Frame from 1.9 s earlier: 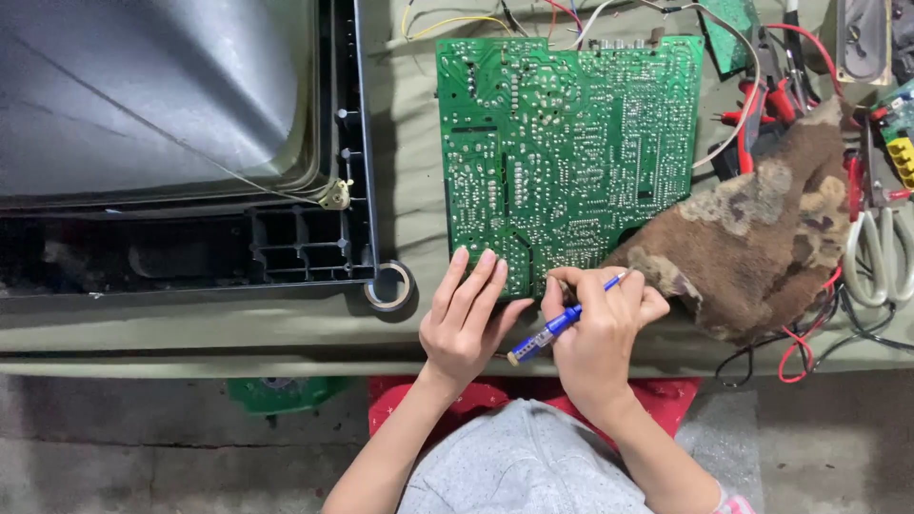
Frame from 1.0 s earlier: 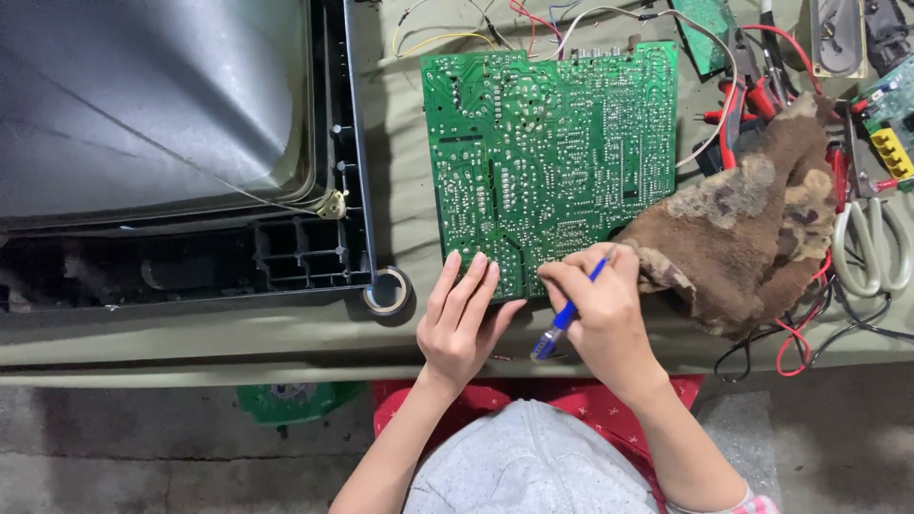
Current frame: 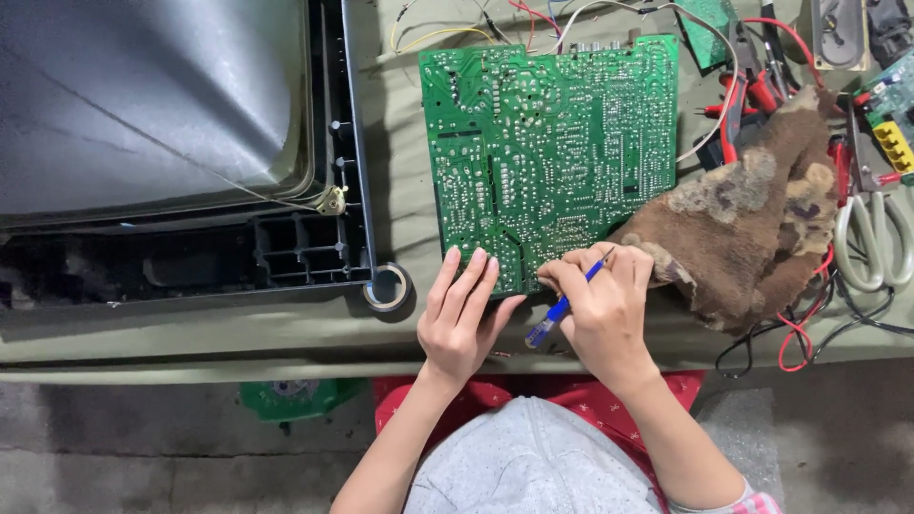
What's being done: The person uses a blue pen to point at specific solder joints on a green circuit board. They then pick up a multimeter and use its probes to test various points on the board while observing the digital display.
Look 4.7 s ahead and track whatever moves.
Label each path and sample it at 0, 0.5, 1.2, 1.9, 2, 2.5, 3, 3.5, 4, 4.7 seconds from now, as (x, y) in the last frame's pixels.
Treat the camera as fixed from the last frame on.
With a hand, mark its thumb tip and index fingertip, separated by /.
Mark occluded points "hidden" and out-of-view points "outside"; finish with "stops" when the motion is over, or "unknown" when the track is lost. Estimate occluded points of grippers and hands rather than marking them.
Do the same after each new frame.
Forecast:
blue pen-style tester screwdriver: (563, 304) (562, 308) (906, 255) (810, 230) (810, 274) (613, 328) (603, 334) (596, 334) (595, 336) (608, 328)
brown patterned cloth: (744, 221) (743, 223) (811, 227) (800, 194) stops
right hand: (542, 270)/(546, 271) (548, 269)/(549, 275) outside (832, 181)/(840, 155) (846, 225)/(862, 187) (555, 289)/(582, 300) (553, 291)/(570, 307) (556, 283)/(569, 307) stops

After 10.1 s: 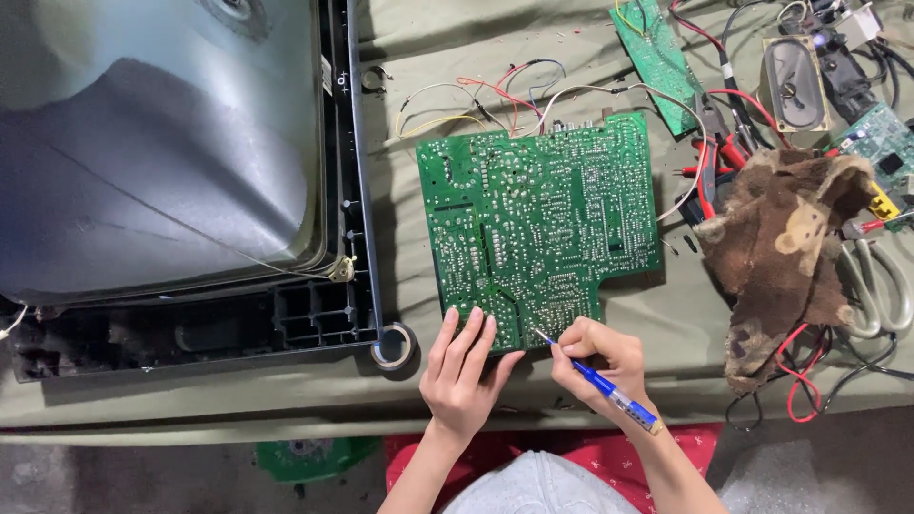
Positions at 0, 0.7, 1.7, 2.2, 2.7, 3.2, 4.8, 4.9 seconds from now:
blue pen-style tester screwdriver: (604, 385) (608, 376) (608, 379) (605, 380) (602, 381) (601, 382) (610, 368) (608, 367)

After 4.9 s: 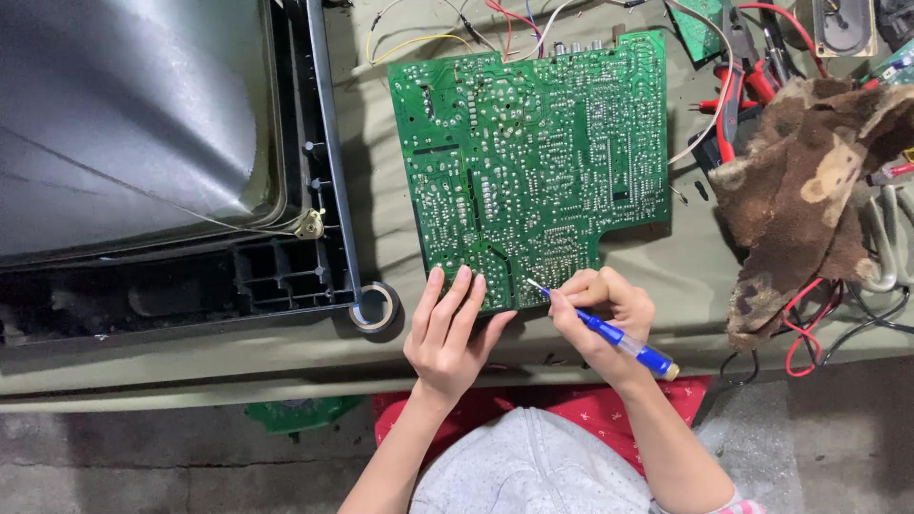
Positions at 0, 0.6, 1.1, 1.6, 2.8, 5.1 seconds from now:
blue pen-style tester screwdriver: (608, 333) (592, 338) (599, 343) (608, 344) (591, 362) (590, 360)
right hand: (547, 292)/(569, 311) (536, 293)/(558, 314) (542, 297)/(564, 321) (549, 298)/(571, 322) (537, 308)/(557, 328) (543, 305)/(561, 328)

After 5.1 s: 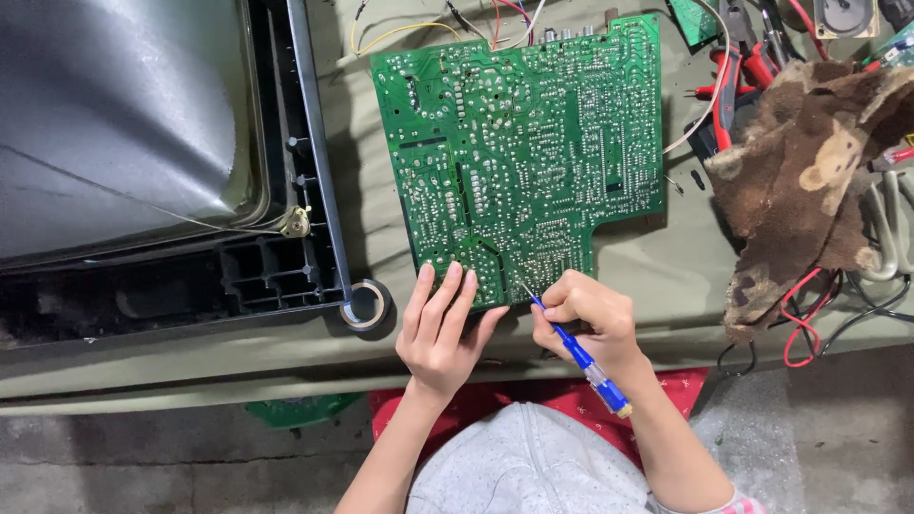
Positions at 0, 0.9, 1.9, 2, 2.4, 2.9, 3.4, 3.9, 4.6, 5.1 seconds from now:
blue pen-style tester screwdriver: (581, 357) (582, 354) (586, 353) (585, 354) (588, 353) (589, 351) (604, 331) stops
right hand: (533, 302)/(552, 324) (532, 302)/(551, 323) (532, 302)/(554, 323) (532, 303)/(553, 323) (530, 305)/(551, 324) (532, 302)/(551, 322) (545, 291)/(564, 312) stops

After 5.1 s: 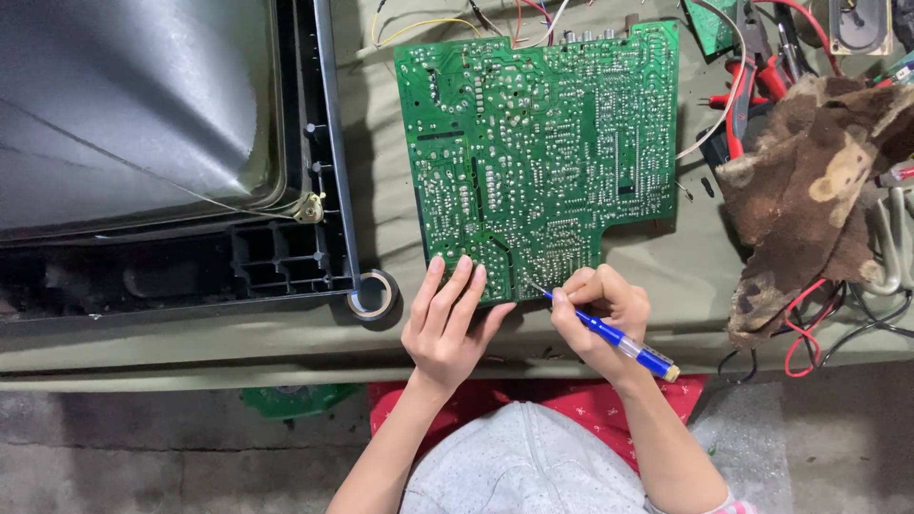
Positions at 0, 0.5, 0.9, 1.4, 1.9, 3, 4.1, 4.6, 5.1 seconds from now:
blue pen-style tester screwdriver: (608, 334) (605, 333) (607, 334) (609, 332) (613, 333) (613, 335) (542, 358) (630, 364) (613, 342)
right hand: (553, 289)/(572, 307) (550, 291)/(571, 307) (550, 288)/(568, 306) (551, 290)/(571, 306) (555, 291)/(573, 306) (554, 293)/(573, 306) (524, 313)/(524, 296) (596, 309)/(594, 292) (554, 294)/(567, 301)

